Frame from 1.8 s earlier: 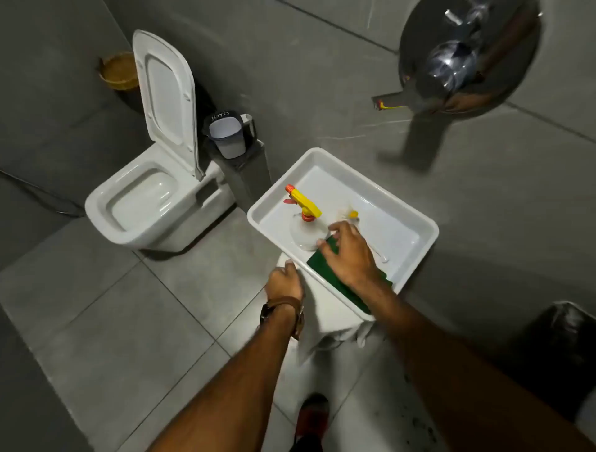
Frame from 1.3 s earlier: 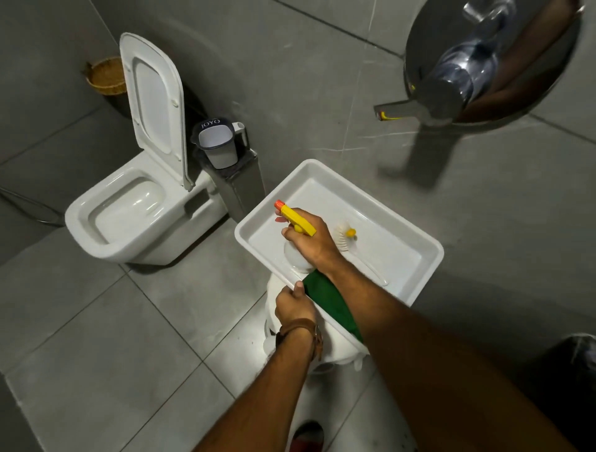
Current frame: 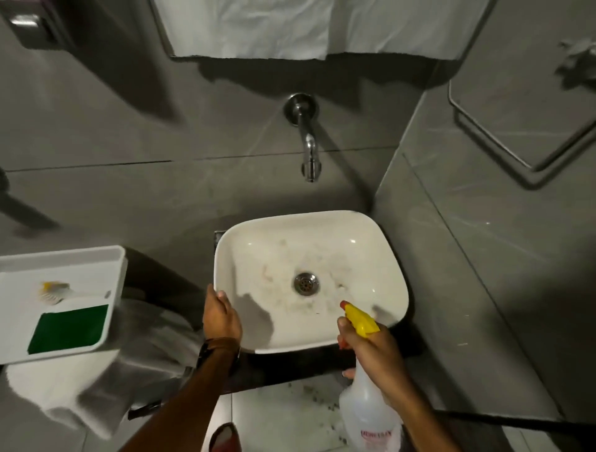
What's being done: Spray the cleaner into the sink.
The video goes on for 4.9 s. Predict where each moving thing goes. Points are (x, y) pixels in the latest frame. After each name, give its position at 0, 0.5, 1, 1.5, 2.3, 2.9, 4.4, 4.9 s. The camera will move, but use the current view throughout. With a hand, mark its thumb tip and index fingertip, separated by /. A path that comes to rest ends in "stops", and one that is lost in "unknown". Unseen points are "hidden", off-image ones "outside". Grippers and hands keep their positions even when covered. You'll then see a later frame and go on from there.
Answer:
spray bottle with yellow trigger head: (368, 387) (334, 369) (346, 319) (341, 313) (401, 357) (370, 392) (395, 326) (363, 394)
right hand: (340, 317)/(341, 300) (294, 298)/(296, 313) (322, 251)/(324, 272) (322, 246)/(320, 257) (368, 285)/(370, 304) (329, 311)/(341, 338) (366, 257)/(373, 283) (311, 317)/(329, 337)

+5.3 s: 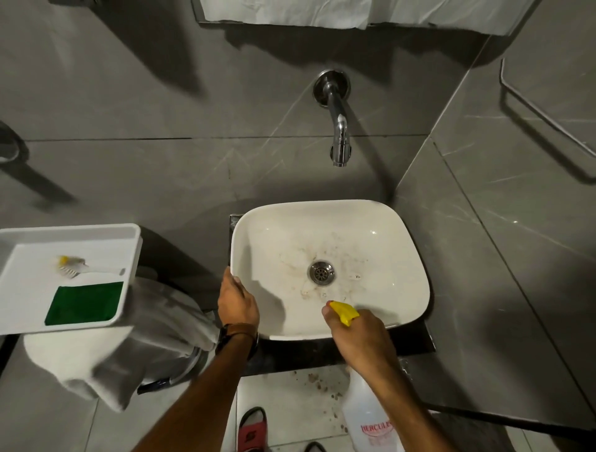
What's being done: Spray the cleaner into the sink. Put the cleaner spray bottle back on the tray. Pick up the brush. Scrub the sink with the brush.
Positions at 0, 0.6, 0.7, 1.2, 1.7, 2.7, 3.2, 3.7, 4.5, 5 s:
spray bottle with yellow trigger head: (363, 390) (394, 386) (393, 385) (340, 350) (121, 285) (38, 301) stops
white and yellow scrub brush: (85, 269) (85, 269) (85, 269) (85, 269) (85, 269) (72, 262) (92, 255) (178, 233) (277, 305) (293, 272)
left hand: (236, 277)/(234, 269) (235, 277)/(232, 269) (235, 278)/(233, 269) (190, 285)/(184, 277) (15, 322)/(13, 319) (5, 325)/outside (18, 305)/outside (124, 264)/(110, 254) (236, 286)/(226, 269) (238, 285)/(227, 269)
right hand: (327, 302)/(340, 321) (371, 300)/(370, 301) (366, 298)/(364, 303) (297, 291)/(292, 295) (23, 273)/(8, 266) (72, 267)/(68, 259) (93, 257)/(102, 256) (190, 244)/(197, 243) (288, 318)/(289, 320) (300, 285)/(297, 283)

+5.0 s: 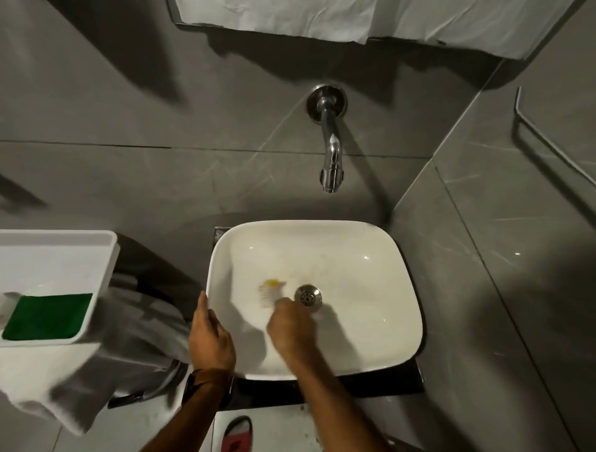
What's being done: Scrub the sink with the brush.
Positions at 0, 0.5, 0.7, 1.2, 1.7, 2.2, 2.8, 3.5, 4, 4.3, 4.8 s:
white and yellow scrub brush: (276, 297) (342, 272) (247, 270) (262, 278) (339, 317) (360, 264) (243, 262) (252, 289) (268, 292) (336, 332) (327, 281)
left hand: (212, 313)/(201, 293) (214, 316)/(201, 295) (215, 314)/(201, 293) (214, 312)/(202, 293) (212, 311)/(200, 293) (211, 312)/(201, 293) (212, 312)/(201, 293) (210, 311)/(201, 293) (210, 312)/(200, 294) (211, 313)/(201, 295) (297, 200)/(301, 199)
right hand: (281, 315)/(278, 311) (337, 285)/(338, 283) (248, 289)/(244, 282) (264, 294)/(263, 287) (336, 334)/(334, 332) (354, 279)/(357, 263) (244, 283)/(240, 262) (252, 311)/(254, 307) (272, 312)/(272, 309) (328, 350)/(327, 348) (334, 292)/(337, 314)

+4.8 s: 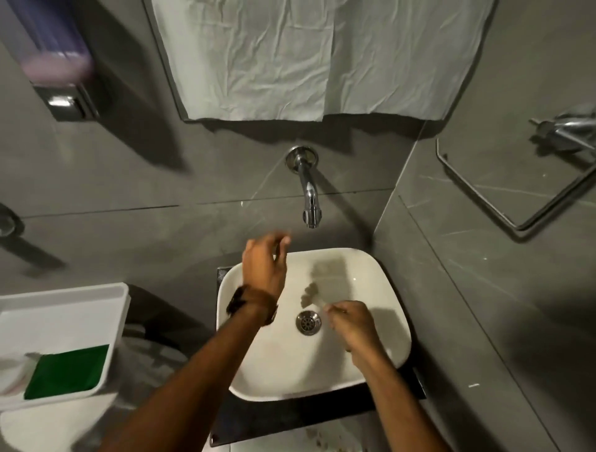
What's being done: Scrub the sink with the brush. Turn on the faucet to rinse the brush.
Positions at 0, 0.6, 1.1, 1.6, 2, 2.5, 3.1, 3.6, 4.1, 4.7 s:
white and yellow scrub brush: (320, 302) (326, 280) (328, 278) (335, 252) (328, 244) (321, 260) (318, 267) (326, 252) (353, 340) (318, 329)
left hand: (287, 237)/(290, 236) (308, 218)/(307, 211) (311, 209)/(311, 216) (322, 211)/(314, 217) (323, 212)/(313, 218) (321, 213)/(313, 219) (322, 213)/(313, 217) (323, 214)/(317, 215) (333, 212)/(306, 213) (234, 264)/(243, 278)
right hand: (327, 310)/(331, 328) (330, 286)/(326, 296) (332, 281)/(330, 295) (342, 257)/(340, 267) (339, 243)/(339, 253) (330, 259)/(329, 269) (327, 264)/(325, 275) (338, 246)/(335, 257) (355, 328)/(364, 330) (326, 326)/(325, 332)

